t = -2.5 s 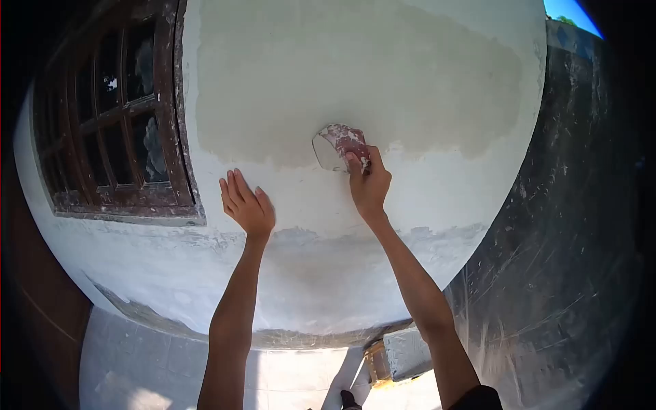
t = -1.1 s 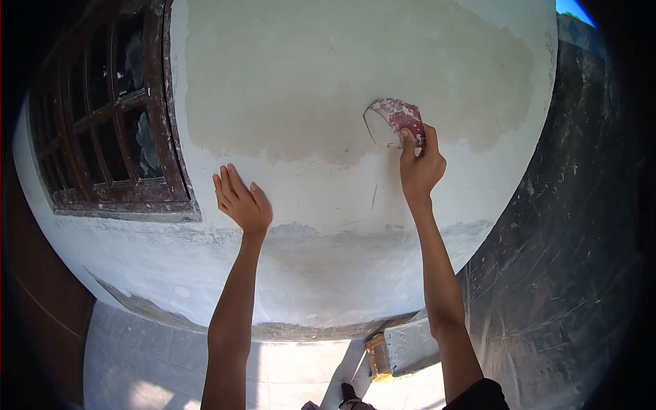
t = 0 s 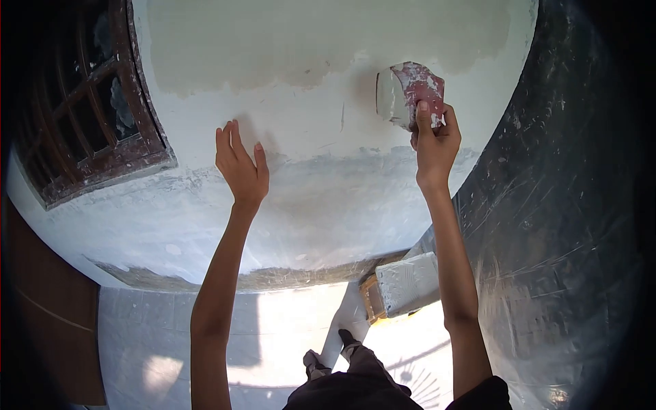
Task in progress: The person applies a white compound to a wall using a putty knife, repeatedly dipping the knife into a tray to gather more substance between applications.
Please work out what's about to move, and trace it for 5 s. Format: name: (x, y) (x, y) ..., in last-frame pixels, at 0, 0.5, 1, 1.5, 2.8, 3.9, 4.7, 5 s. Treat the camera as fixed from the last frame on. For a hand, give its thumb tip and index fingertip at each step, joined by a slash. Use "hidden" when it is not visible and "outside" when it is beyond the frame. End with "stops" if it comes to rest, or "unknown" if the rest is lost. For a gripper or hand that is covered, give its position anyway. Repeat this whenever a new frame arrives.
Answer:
red putty knife: (409, 95) (445, 233) (431, 276) (408, 290) (402, 301) (407, 296) (426, 192) (413, 139)
left hand: (256, 144)/(235, 122) (368, 236)/(361, 216) (397, 296)/(387, 283) (401, 314)/(379, 300) (400, 314)/(381, 299) (399, 313)/(381, 299) (369, 247)/(355, 232) (337, 211)/(316, 194)
right hand: (422, 102)/(419, 109) (453, 238)/(451, 241) (435, 277)/(437, 274) (412, 288)/(411, 284) (405, 298)/(401, 295) (409, 291)/(406, 289) (437, 184)/(430, 185) (430, 131)/(420, 131)

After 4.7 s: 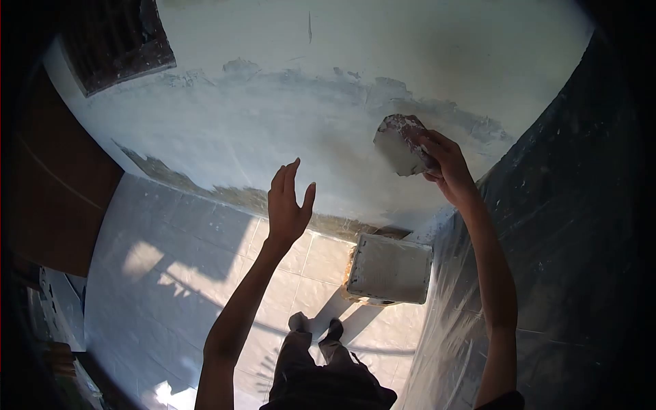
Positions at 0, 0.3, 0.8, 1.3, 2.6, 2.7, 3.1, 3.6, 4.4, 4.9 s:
red putty knife: (402, 143) (358, 44) outside outside (275, 22) outside (281, 19) (267, 22) outside outside
left hand: (310, 186)/(296, 160) (238, 111)/(219, 89) (192, 35)/(185, 21) (210, 22)/(194, 9) unknown
right hand: (421, 138)/(412, 138) (386, 36)/(375, 37) outside outside (296, 34)/(274, 16) (292, 12)/outside (303, 33)/(281, 14) (288, 36)/(265, 19) outside outside

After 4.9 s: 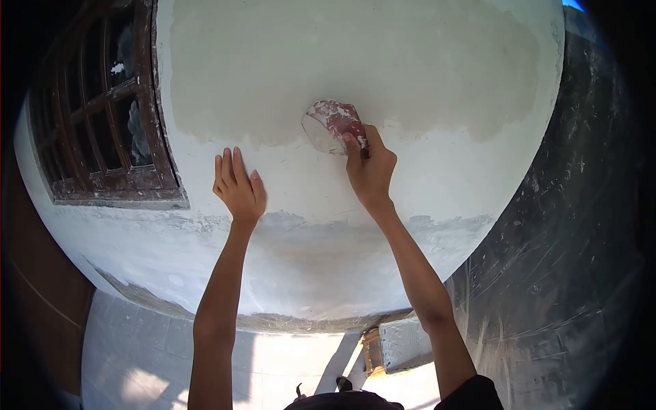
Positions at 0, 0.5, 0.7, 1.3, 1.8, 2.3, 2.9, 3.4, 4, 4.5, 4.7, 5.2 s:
red putty knife: (332, 126) (334, 115) (401, 101) (379, 90) (398, 99) (398, 110) (439, 141) (490, 248) (455, 324) (433, 347) stops
right hand: (348, 135)/(353, 132) (348, 123)/(354, 123) (413, 112)/(414, 116) (390, 100)/(391, 104) (407, 112)/(406, 114) (408, 124)/(405, 125) (447, 152)/(446, 157) (495, 259)/(492, 258) (457, 328)/(459, 326) (435, 349)/(438, 346) stops

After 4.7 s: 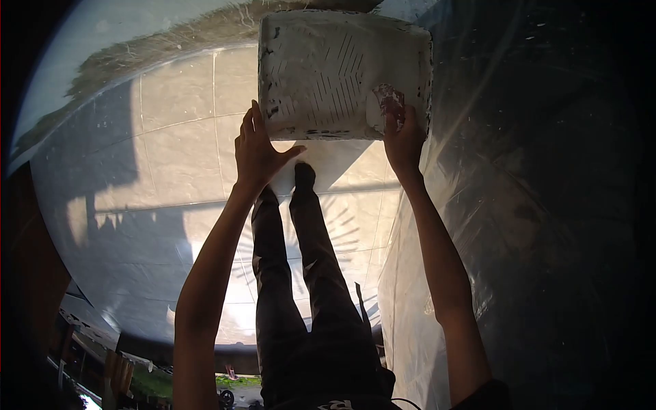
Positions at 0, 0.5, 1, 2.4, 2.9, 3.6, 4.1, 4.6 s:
red putty knife: (385, 108) (383, 106) (377, 105) (344, 112) (354, 69) hidden hidden hidden
left hand: (301, 147)/(256, 102) (300, 141)/(257, 98) (301, 141)/(257, 98) (298, 141)/(255, 99) (265, 134)/(219, 92) unknown
right hand: (387, 115)/(396, 110) (384, 113)/(393, 108) (380, 116)/(386, 110) (351, 106)/(346, 98) (374, 59)/(363, 62) unknown

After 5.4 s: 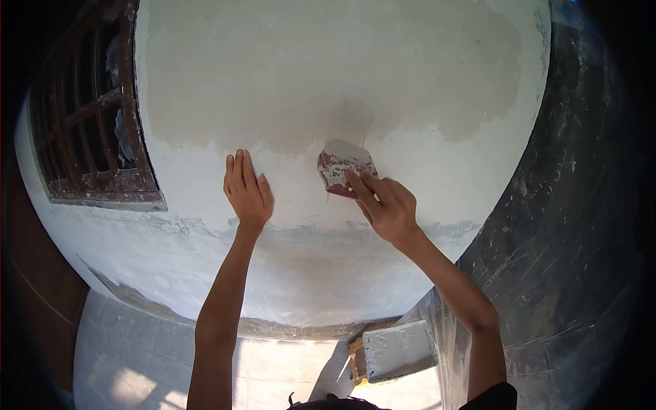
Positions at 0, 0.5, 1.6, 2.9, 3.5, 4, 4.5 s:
red putty knife: (345, 167) (337, 177) (329, 174) (436, 126) (385, 136) (378, 131) (375, 133)
right hand: (359, 188)/(350, 173) (352, 189)/(339, 179) (346, 189)/(333, 178) (439, 138)/(431, 145) (391, 150)/(393, 151) (384, 145)/(384, 149) (383, 145)/(382, 150)

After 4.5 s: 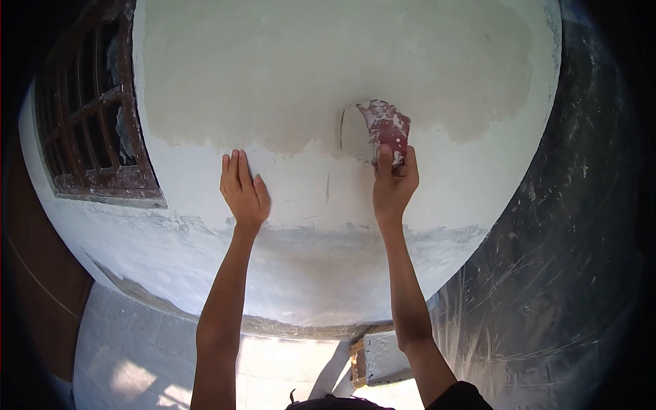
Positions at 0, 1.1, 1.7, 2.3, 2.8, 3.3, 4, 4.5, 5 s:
red putty knife: (375, 131) (340, 126) (366, 137) (388, 133) (391, 131) (359, 125) (422, 273) (440, 337) (434, 350)
left hand: (254, 176)/(241, 152) (254, 177)/(242, 153) (254, 177)/(242, 154) (254, 176)/(243, 152) (254, 177)/(243, 153) (254, 177)/(243, 152) (261, 220)/(252, 192) (330, 331)/(326, 313) (385, 361)/(380, 349)
right hand: (383, 145)/(383, 150) (356, 136)/(363, 145) (379, 149)/(385, 152) (400, 144)/(406, 152) (399, 141)/(403, 151) (370, 133)/(379, 142) (431, 284)/(426, 289) (443, 343)/(441, 348) (437, 352)/(439, 351)

